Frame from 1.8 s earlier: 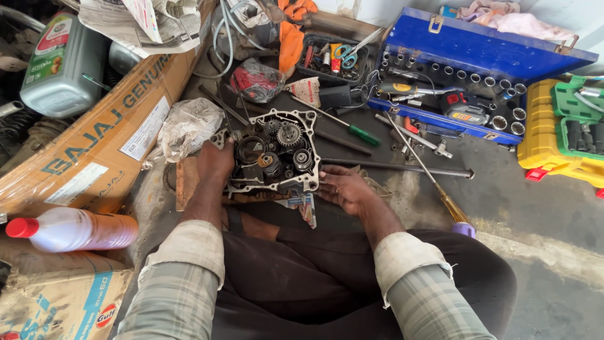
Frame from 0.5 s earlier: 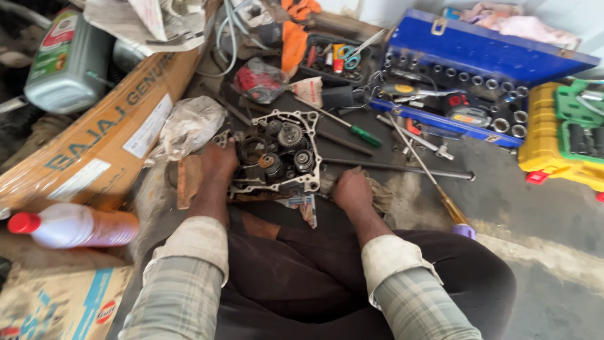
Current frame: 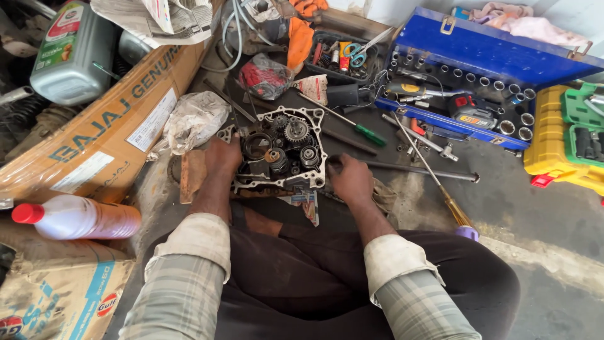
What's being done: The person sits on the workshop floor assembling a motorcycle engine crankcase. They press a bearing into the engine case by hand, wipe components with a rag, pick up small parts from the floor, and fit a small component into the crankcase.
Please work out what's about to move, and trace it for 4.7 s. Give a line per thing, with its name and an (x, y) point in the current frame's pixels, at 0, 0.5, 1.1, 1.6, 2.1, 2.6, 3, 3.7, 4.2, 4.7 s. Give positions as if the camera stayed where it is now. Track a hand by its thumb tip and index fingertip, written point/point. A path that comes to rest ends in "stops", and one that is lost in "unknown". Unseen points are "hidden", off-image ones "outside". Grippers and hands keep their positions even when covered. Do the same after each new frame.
dirty olive-brown rag: (380, 196) (380, 196) (380, 196) (380, 196) (380, 196) (380, 196) (380, 196) (380, 196) (351, 196) (359, 197)
thin brown gasket strip: (330, 162) (332, 161) (333, 160) (345, 141) (359, 118) (353, 109) (362, 154) (356, 138) (400, 165) (385, 175)
left hand: (237, 135)/(219, 141) (233, 135)/(216, 141) (235, 136)/(219, 143) (234, 137)/(218, 145) (234, 136)/(218, 145) (230, 135)/(217, 146) (234, 128)/(221, 137) (250, 118)/(237, 114) (372, 207)/(380, 198) (330, 163)/(348, 162)
right hand: (329, 168)/(337, 160) (325, 166)/(325, 160) (330, 160)/(334, 159) (348, 155)/(352, 154) (370, 131)/(371, 128) (365, 131)/(367, 124) (384, 163)/(381, 157) (384, 145)/(379, 141) (406, 144)/(401, 140) (359, 170)/(354, 161)

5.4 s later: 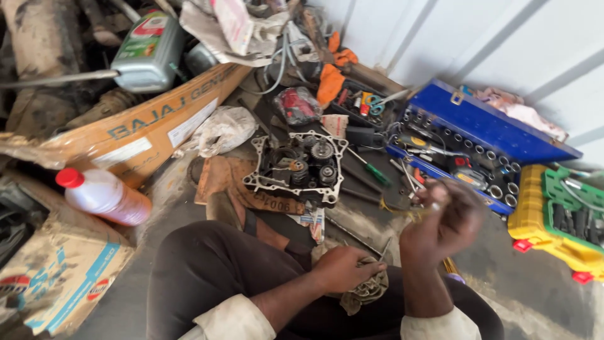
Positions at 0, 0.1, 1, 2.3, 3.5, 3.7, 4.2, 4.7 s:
dirty olive-brown rag: (361, 283) (363, 285) (372, 221) (355, 257) (380, 216) (350, 199) (334, 237) (357, 263)
thin brown gasket strip: (396, 209) (398, 227) hidden hidden hidden hidden hidden hidden
left hand: (384, 268)/(376, 267) (383, 269)/(376, 269) (367, 239)/(365, 214) (359, 225)/(359, 221) (384, 264)/(401, 240) (368, 234)/(372, 203) (327, 196)/(331, 209) (340, 226)/(367, 234)
right hand: (434, 189)/(445, 186) (415, 178)/(429, 171) (385, 215)/(378, 202) (351, 243)/(338, 218) (404, 202)/(378, 205) (364, 222)/(357, 212) (347, 234)/(353, 230) (360, 215)/(371, 207)

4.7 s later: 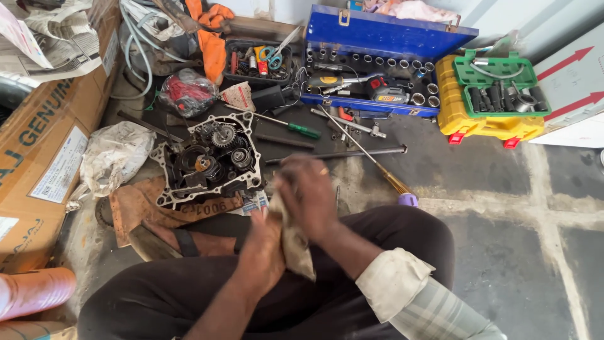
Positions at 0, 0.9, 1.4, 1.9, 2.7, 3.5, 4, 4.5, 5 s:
dirty olive-brown rag: (293, 236) (284, 189) (282, 205) (292, 206) (242, 239) (234, 241) (237, 242) (274, 222) (274, 222)
small dark metal engine part: hidden hidden hidden hidden hidden hidden hidden (287, 188) (272, 205)
left hand: (258, 209)/(294, 200) (286, 214)/(275, 195) (276, 200)/(269, 179) (287, 205)/(288, 193) (307, 227)/(295, 222) (293, 226)/(283, 216) (300, 231)/(290, 219) (272, 196)/(274, 182) (259, 208)/(266, 197)
right hand: (273, 188)/(280, 175) (288, 184)/(280, 173) (280, 208)/(271, 205) (285, 203)/(277, 197) (356, 147)/(349, 144) (356, 118)/(357, 114) (358, 107)/(361, 105) (291, 192)/(288, 184) (281, 208)/(275, 200)

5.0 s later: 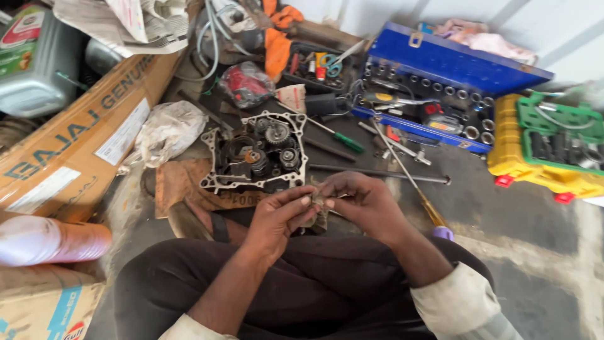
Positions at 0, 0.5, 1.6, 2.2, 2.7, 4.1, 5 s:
right hand: (328, 203)/(324, 194) (325, 204)/(321, 193) (322, 202)/(324, 188) (323, 202)/(322, 186) (340, 172)/(337, 163) (347, 184)/(346, 170) (329, 204)/(327, 189)

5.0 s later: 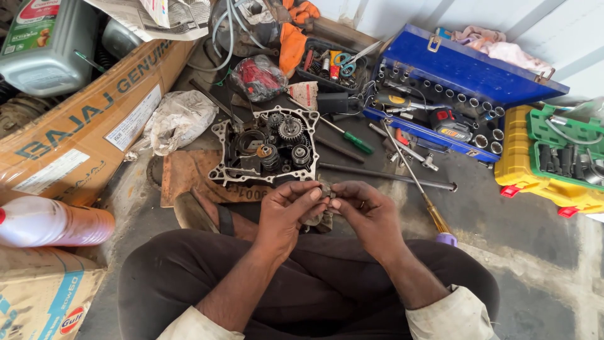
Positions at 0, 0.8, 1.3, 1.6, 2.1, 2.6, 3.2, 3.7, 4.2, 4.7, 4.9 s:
left hand: (312, 192)/(317, 185) (317, 200)/(324, 188) (314, 194)/(321, 184) (313, 193)/(319, 187) (319, 196)/(322, 195) (309, 190)/(314, 190) (310, 191)/(319, 193) (314, 198)/(318, 186) (322, 206)/(326, 194) (325, 211)/(328, 194) (325, 210)/(325, 195)
right hand: (337, 204)/(335, 190) (342, 202)/(340, 187) (337, 205)/(337, 190) (339, 202)/(336, 191) (325, 207)/(329, 195) (333, 201)/(333, 192) (322, 212)/(325, 191) (328, 205)/(327, 180) (340, 198)/(333, 209) (342, 192)/(330, 214) (339, 191)/(330, 215)

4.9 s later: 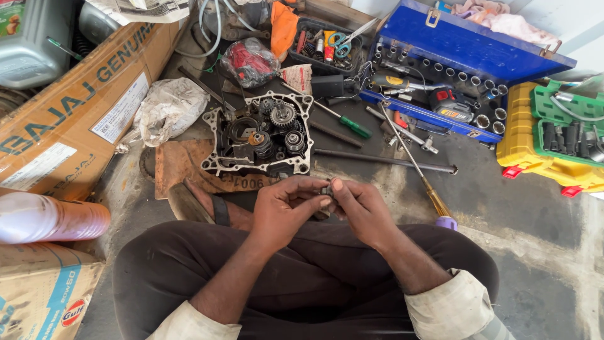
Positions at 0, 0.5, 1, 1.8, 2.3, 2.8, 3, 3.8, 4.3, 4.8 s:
left hand: (324, 200)/(324, 184) (316, 190)/(315, 179) (314, 190)/(314, 180) (314, 191)/(312, 182) (316, 193)/(317, 185) (316, 193)/(319, 184) (314, 189)/(319, 182) (317, 187)/(319, 175) (316, 190)/(316, 178) (316, 191)/(315, 180)
right hand: (339, 180)/(330, 205) (336, 186)/(334, 170) (337, 187)/(334, 173) (332, 190)/(332, 179) (334, 183)/(338, 194) (334, 192)/(341, 197) (346, 179)/(343, 203) (327, 195)/(334, 178) (333, 192)/(330, 179) (336, 187)/(331, 185)

